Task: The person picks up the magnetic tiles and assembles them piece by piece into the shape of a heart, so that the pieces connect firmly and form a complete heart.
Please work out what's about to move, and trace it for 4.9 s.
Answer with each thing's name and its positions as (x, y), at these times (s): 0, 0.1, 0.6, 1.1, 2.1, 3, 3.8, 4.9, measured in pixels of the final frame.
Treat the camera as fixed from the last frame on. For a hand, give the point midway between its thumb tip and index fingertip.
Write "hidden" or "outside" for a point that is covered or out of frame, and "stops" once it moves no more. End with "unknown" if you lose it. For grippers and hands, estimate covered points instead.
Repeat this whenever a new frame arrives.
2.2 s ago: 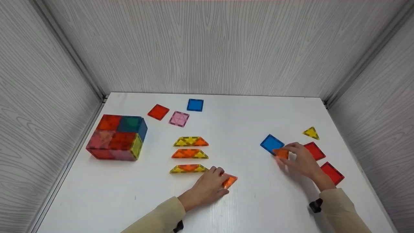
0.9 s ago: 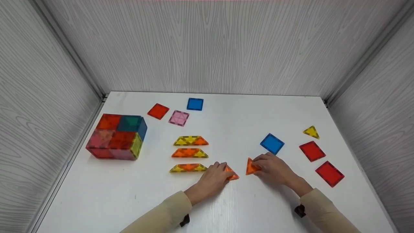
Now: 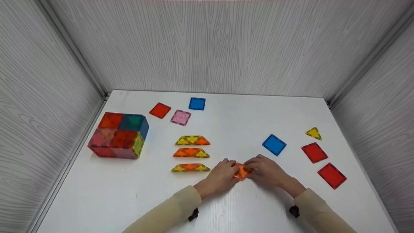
yellow triangle tile: (314, 134) (314, 134) (314, 134) (314, 133) (300, 133) (264, 168) (256, 174) (253, 174)
right hand: (243, 169) (244, 168) (284, 139) (306, 130) (291, 131) (257, 168) (251, 171) (248, 170)

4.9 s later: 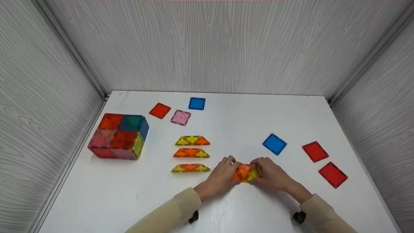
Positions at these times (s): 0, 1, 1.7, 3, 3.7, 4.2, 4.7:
orange triangle tile: (237, 176) (230, 182) (225, 183) (225, 182) (225, 183) (221, 184) (221, 184)
orange triangle tile: (244, 171) (236, 180) (234, 181) stops
yellow triangle tile: (253, 174) (245, 183) stops
blue square tile: (275, 144) (275, 144) (273, 143) (259, 169) (249, 171) stops
left hand: (238, 170) (230, 175) (227, 178) (227, 178) (229, 178) (216, 174) (180, 161)
right hand: (248, 169) (246, 171) (269, 139) (253, 165) (244, 167) stops

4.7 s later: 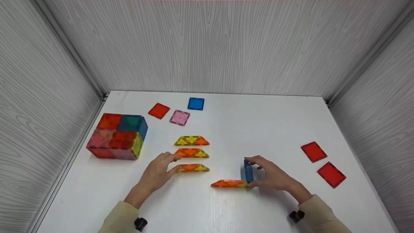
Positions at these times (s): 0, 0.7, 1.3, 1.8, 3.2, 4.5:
yellow-orange-yellow tile trapezoid: (190, 168) (209, 168) (228, 167) (230, 164) (230, 163) (224, 164)
red square tile: (314, 152) (314, 152) (314, 152) (314, 152) (295, 152) (234, 171)
left hand: (179, 162) (199, 165) (218, 162) (222, 159) stops
right hand: (244, 168) (244, 168) (244, 168) (244, 169) (293, 153) (234, 171)

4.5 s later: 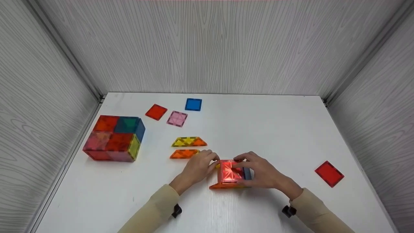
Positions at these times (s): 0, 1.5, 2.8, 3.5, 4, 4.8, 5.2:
orange triangle tile: (218, 186) (228, 185) stops
orange triangle tile: (230, 185) (240, 184) stops
yellow triangle tile: (241, 186) (251, 185) stops
blue square tile: (247, 173) (256, 173) stops
red square tile: (232, 172) (240, 171) stops
red square tile: (329, 174) (329, 174) (328, 173) (290, 157) (262, 156) (241, 167) (240, 169)
left hand: (217, 159) (218, 182) (218, 182) (218, 182) (217, 176) (234, 163) (232, 165)
right hand: (232, 172) (250, 166) (322, 171) (288, 157) (259, 157) (237, 168) (239, 168)

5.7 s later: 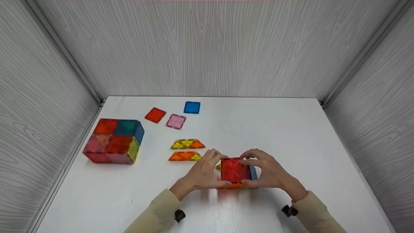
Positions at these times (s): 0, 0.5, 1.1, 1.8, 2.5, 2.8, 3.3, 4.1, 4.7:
blue square tile: (253, 173) (253, 173) (253, 173) (255, 178) (252, 184) (248, 185) (229, 189) (179, 188) (161, 188)
yellow-orange-yellow tile trapezoid: (219, 167) hidden hidden hidden (235, 170) (231, 177) (211, 184) (161, 183) (142, 181)
red square tile: (239, 172) (239, 172) (238, 171) (239, 177) (236, 186) (230, 194) (209, 200) (161, 198) (144, 198)
red square tile: (234, 170) (221, 173) (220, 174) (221, 177) (217, 180) (212, 184) (192, 187) (142, 186) hidden
left hand: (229, 167) (221, 170) (220, 172) (220, 174) (219, 170) (215, 171) (196, 179) (145, 180) (134, 178)
right hand: (236, 169) (236, 167) (244, 169) (248, 162) (245, 172) (240, 177) (219, 185) (177, 177) (160, 176)

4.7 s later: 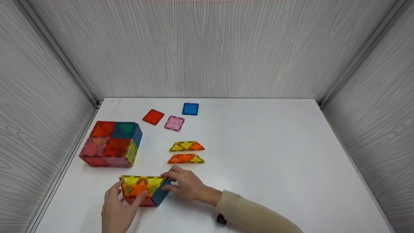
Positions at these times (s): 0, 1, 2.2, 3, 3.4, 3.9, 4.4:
blue square tile: (160, 192) (142, 187) (121, 175) (119, 172) stops
yellow-orange-yellow tile trapezoid: (141, 186) (122, 180) (100, 169) stops
red square tile: (144, 203) (120, 196) (98, 183) stops
left hand: (133, 182) (119, 182) (95, 171) (94, 171) (94, 170) (150, 161) (174, 157)
right hand: (159, 179) (140, 174) (134, 175) (196, 152) (199, 159) (198, 159) (196, 158)

